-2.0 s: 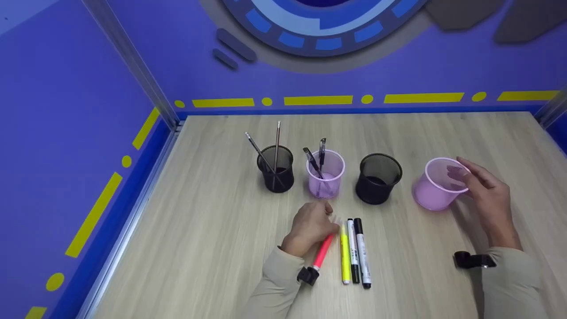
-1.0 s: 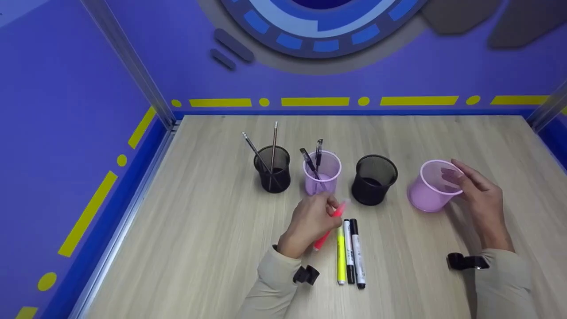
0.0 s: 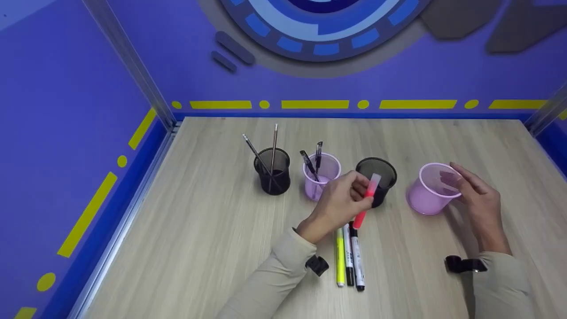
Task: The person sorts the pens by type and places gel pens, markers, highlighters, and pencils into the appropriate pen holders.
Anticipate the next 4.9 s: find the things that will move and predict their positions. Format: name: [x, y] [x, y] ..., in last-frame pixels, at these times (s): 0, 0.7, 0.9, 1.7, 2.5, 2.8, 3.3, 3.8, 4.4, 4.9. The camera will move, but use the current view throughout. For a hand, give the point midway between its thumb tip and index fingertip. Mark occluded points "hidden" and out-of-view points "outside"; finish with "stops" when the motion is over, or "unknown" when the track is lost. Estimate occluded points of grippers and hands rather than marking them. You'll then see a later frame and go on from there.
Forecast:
pink highlighter: [367, 201] [386, 184] [391, 181] [415, 166] [433, 160] [434, 163] [436, 170] [438, 179] [436, 184] [435, 186]
left hand: [373, 197] [392, 178] [398, 175] [419, 158] [436, 153] [437, 157] [439, 165] [441, 173] [444, 176] [446, 178]

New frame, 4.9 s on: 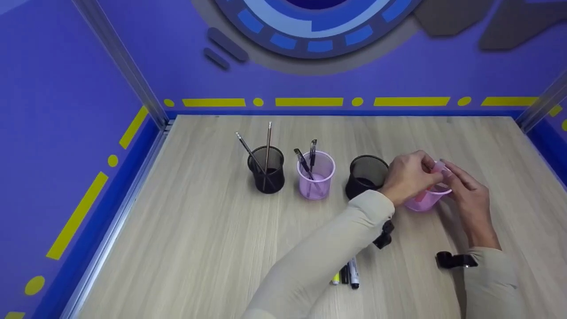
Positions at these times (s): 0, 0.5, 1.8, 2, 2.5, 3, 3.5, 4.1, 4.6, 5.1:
yellow highlighter: [336, 279] [336, 279] [336, 279] [336, 279] [336, 279] [336, 279] [336, 279] [336, 279] [336, 279] [323, 256]
left hand: [439, 175] [439, 174] [427, 162] [415, 161] [386, 180] [363, 204] [349, 216] [339, 226] [339, 228] [337, 235]

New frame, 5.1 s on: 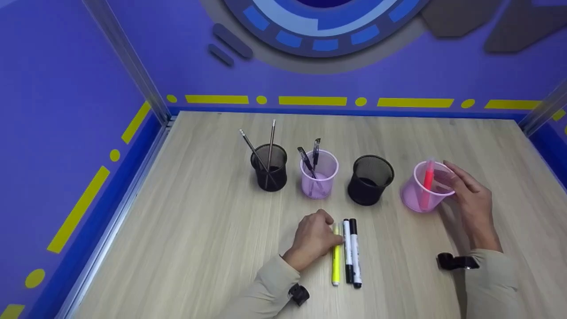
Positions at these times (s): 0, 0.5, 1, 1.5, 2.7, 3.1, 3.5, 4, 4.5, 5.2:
yellow highlighter: [336, 253] [332, 253] [328, 247] [335, 230] [341, 215] [357, 203] [377, 196] [388, 191] [391, 188] [402, 181]
left hand: [339, 235] [340, 236] [338, 232] [341, 214] [347, 211] [361, 198] [377, 190] [386, 185] [390, 181] [399, 173]

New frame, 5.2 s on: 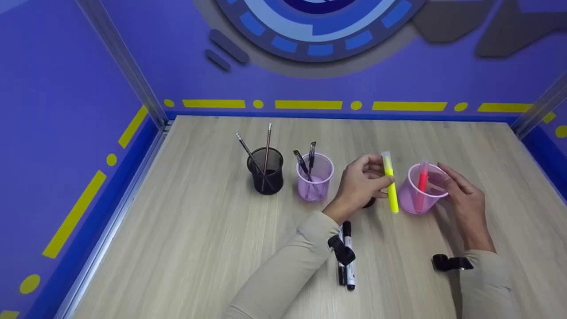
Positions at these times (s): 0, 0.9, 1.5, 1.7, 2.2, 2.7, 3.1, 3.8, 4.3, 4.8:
yellow highlighter: [391, 182] [399, 170] [408, 163] [410, 158] [413, 156] [413, 161] [413, 169] [415, 178] [412, 183] [412, 183]
left hand: [393, 175] [400, 162] [407, 154] [408, 151] [412, 148] [413, 153] [416, 159] [421, 166] [423, 166] [421, 162]

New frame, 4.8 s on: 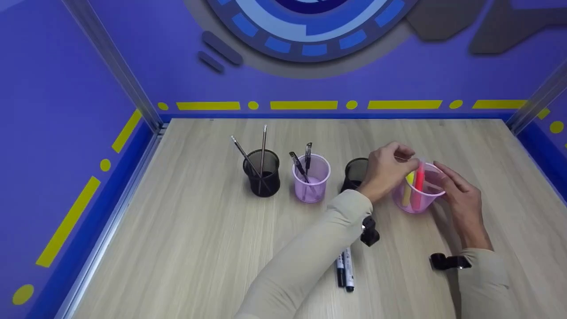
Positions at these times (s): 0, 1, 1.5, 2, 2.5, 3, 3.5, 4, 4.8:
left hand: [417, 161] [400, 163] [387, 185] [365, 201] [353, 208] [347, 212] [344, 216] [344, 218] [340, 225]
right hand: [439, 173] [439, 173] [439, 173] [439, 173] [439, 174] [441, 172] [444, 166] [446, 160] [430, 161]

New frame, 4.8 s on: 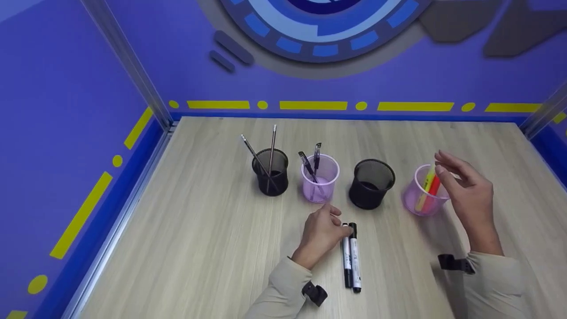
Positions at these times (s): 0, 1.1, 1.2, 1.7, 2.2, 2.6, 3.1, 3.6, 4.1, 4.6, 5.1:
white marker with black cap: [346, 255] [346, 255] [348, 256] [343, 256] [337, 254] [335, 251] [333, 245] [335, 242] [336, 231] [341, 211] [346, 192]
left hand: [348, 226] [347, 236] [347, 237] [345, 243] [338, 244] [340, 243] [342, 240] [344, 233] [344, 222] [346, 203] [349, 183]
right hand: [441, 164] [419, 166] [417, 166] [408, 168] [398, 172] [392, 175] stops

